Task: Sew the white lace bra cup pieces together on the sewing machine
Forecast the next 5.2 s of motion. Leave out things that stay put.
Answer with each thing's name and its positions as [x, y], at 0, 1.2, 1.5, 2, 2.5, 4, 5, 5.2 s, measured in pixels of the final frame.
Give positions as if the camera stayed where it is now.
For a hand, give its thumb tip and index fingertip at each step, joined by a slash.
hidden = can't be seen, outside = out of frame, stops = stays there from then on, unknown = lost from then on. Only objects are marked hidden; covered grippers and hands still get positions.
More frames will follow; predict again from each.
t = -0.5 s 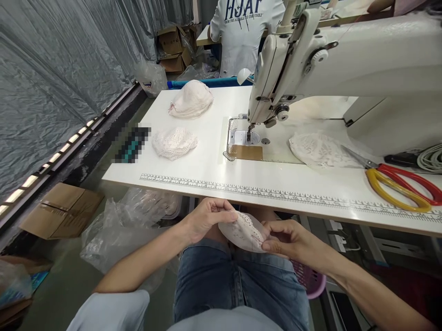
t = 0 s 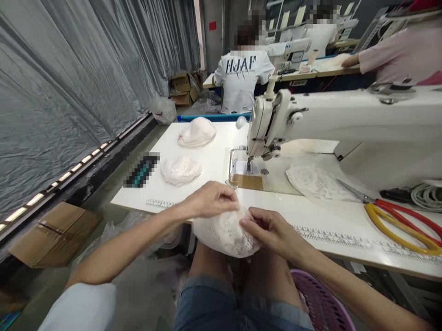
white lace and mesh bra cup piece: [227, 232] [244, 187] [240, 177] [240, 169] [232, 161] [253, 228] [256, 308] [255, 303]
left hand: [240, 207]/[238, 209] [249, 179]/[246, 180] [241, 173]/[241, 172] [241, 169]/[243, 170] [242, 174]/[243, 181] [253, 226]/[242, 220] [246, 298]/[243, 291] [246, 307]/[248, 294]
right hand: [239, 217]/[255, 230] [255, 188]/[250, 182] [251, 189]/[249, 182] [251, 189]/[249, 176] [253, 186]/[248, 177] [253, 218]/[257, 225] [274, 316]/[270, 314] [267, 311]/[264, 310]

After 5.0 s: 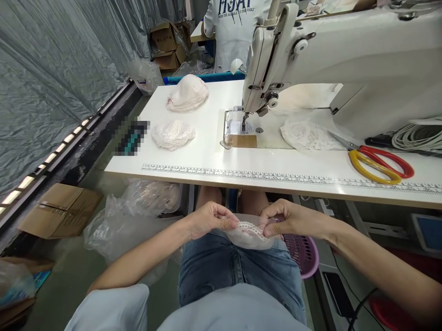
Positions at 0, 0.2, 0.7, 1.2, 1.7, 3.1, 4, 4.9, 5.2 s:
white lace and mesh bra cup piece: [249, 234] [248, 231] [237, 225] [240, 228] [245, 130] [226, 158] [230, 137] [219, 136] [220, 131]
left hand: [240, 226]/[237, 225] [240, 233]/[242, 227] [234, 223]/[235, 221] [227, 218]/[233, 219] [228, 139]/[237, 145] [244, 136]/[240, 140] [240, 120]/[241, 126] [242, 139]/[242, 137] [243, 135]/[245, 133]
right hand: [263, 236]/[260, 237] [257, 234]/[255, 235] [256, 232]/[252, 234] [265, 239]/[261, 240] [265, 135]/[260, 145] [250, 143]/[254, 148] [257, 137]/[244, 138] [258, 130]/[246, 123] [260, 137]/[247, 135]

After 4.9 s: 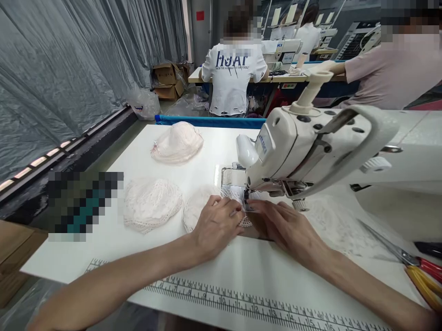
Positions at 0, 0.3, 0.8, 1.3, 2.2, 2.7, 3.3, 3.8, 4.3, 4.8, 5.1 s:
white lace and mesh bra cup piece: [211, 212] [210, 208] [211, 205] [217, 191] [216, 190] [216, 189] [214, 184] [226, 251] [350, 274] [348, 249] [348, 249]
white lace and mesh bra cup piece: [342, 225] [342, 225] [342, 225] [342, 225] [342, 225] [342, 225] [342, 225] [334, 215] [433, 259] [266, 275] [266, 270]
left hand: [244, 224]/[243, 218] [245, 220]/[247, 212] [244, 216]/[247, 211] [245, 205]/[246, 200] [243, 211]/[250, 213] [242, 209]/[250, 211] [238, 197]/[245, 193] [251, 325]/[277, 307] outside [223, 238]/[221, 237] [243, 225]/[242, 223]
right hand: [266, 216]/[249, 203] [270, 230]/[251, 222] [268, 232]/[250, 221] [275, 226]/[253, 212] [270, 229]/[253, 218] [269, 228]/[250, 219] [262, 226]/[250, 218] [328, 231]/[324, 232] outside [322, 268]/[306, 250] [302, 270]/[292, 249]

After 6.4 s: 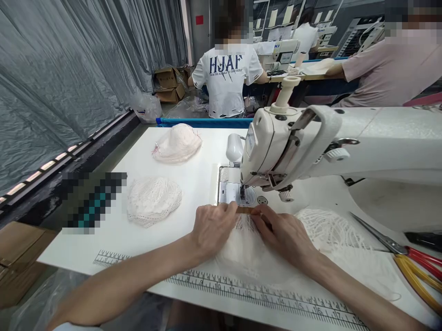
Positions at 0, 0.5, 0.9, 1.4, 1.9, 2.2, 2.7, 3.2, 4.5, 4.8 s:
white lace and mesh bra cup piece: [249, 248] [253, 251] [245, 232] [243, 210] [251, 211] [253, 211] [252, 210] [253, 209] [244, 189] [243, 185]
left hand: [234, 212]/[231, 210] [243, 227]/[245, 228] [240, 213]/[237, 215] [242, 204]/[241, 203] [246, 231]/[244, 226] [239, 212]/[247, 217] [243, 223]/[246, 228] [242, 226]/[247, 229] [239, 210]/[245, 207] [237, 205]/[239, 204]
right hand: [258, 213]/[255, 216] [266, 217]/[257, 212] [254, 218]/[251, 211] [252, 220]/[247, 205] [257, 232]/[252, 230] [266, 225]/[257, 228] [266, 231]/[255, 235] [260, 236]/[255, 239] [253, 229]/[248, 212] [254, 221]/[251, 205]

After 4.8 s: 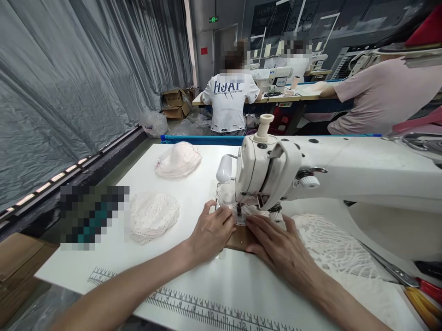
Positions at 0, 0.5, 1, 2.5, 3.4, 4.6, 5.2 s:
white lace and mesh bra cup piece: [238, 203] [229, 201] [205, 246] [205, 259] [205, 230] [211, 202] [210, 199]
left hand: [232, 224]/[234, 222] [219, 213]/[223, 219] [195, 291]/[199, 290] [228, 229]/[232, 220] [225, 222]/[223, 231] [233, 228]/[241, 231] [206, 217]/[208, 202]
right hand: [248, 241]/[246, 225] [246, 236]/[245, 222] [250, 255]/[237, 256] [249, 254]/[238, 251] [237, 260]/[238, 240] [242, 251]/[238, 232] [242, 243]/[240, 228]

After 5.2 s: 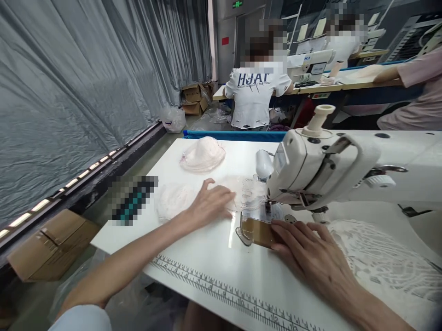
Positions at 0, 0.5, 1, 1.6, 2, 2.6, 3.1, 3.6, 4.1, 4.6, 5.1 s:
white lace and mesh bra cup piece: [238, 195] [237, 238] [290, 323] [295, 320] [284, 310] outside outside outside outside outside outside
left hand: [234, 213]/[236, 198] [211, 262]/[216, 272] [236, 263]/[240, 269] [263, 262]/[262, 241] [258, 258]/[239, 255] outside/[244, 312] outside outside outside outside outside
right hand: [276, 242]/[272, 227] [250, 264]/[243, 273] [274, 265]/[274, 266] [267, 246]/[270, 254] [273, 248]/[269, 245] outside outside outside outside outside outside

